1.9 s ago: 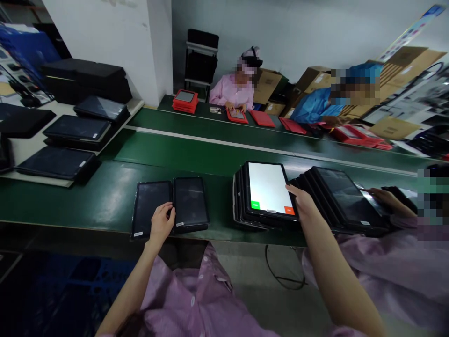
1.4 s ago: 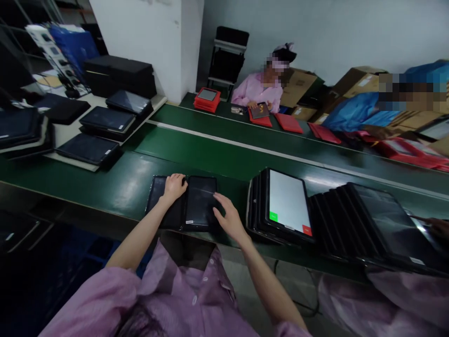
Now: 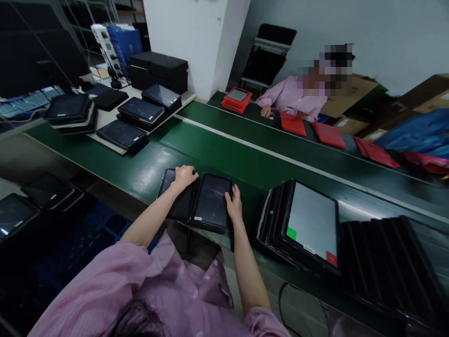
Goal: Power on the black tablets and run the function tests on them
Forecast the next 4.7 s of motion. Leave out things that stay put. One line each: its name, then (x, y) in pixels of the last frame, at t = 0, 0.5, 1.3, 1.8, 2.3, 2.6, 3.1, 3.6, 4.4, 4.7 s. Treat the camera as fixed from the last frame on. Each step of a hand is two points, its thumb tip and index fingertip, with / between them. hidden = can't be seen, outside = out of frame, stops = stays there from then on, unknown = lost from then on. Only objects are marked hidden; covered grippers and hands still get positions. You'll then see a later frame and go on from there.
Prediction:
right hand: (226, 192)/(234, 184) (221, 202)/(232, 186) (229, 195)/(234, 188) (216, 223)/(230, 200) (218, 214)/(231, 200) (218, 214)/(230, 200) (202, 207)/(199, 200) (203, 206)/(200, 197) (228, 192)/(234, 184) (226, 192)/(233, 184)

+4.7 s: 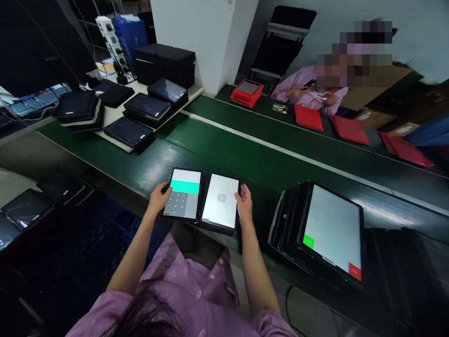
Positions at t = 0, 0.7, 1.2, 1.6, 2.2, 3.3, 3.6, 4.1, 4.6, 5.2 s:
left hand: (171, 187)/(169, 182) (191, 184)/(176, 168) (196, 185)/(181, 169) (170, 184)/(169, 181) (177, 191)/(171, 182) (195, 183)/(180, 168) (197, 185)/(182, 169) (172, 171)/(172, 172) (168, 175)/(173, 176) (175, 174)/(175, 174)
right hand: (235, 192)/(242, 183) (232, 191)/(241, 182) (232, 193)/(241, 182) (237, 190)/(243, 183) (216, 206)/(212, 199) (235, 200)/(230, 195) (241, 200)/(234, 196) (245, 195)/(246, 187) (236, 183)/(242, 174) (237, 183)/(242, 175)

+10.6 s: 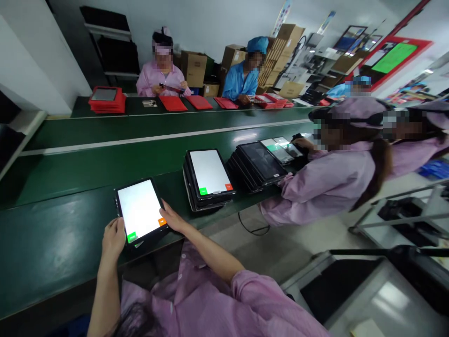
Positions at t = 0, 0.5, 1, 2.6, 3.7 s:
black tablet: (141, 212) (135, 214) (147, 194) (204, 166) (210, 161)
right hand: (160, 209)/(159, 198) (154, 206)/(152, 196) (177, 197)/(176, 181) (255, 173)/(235, 170) (225, 195)/(218, 199)

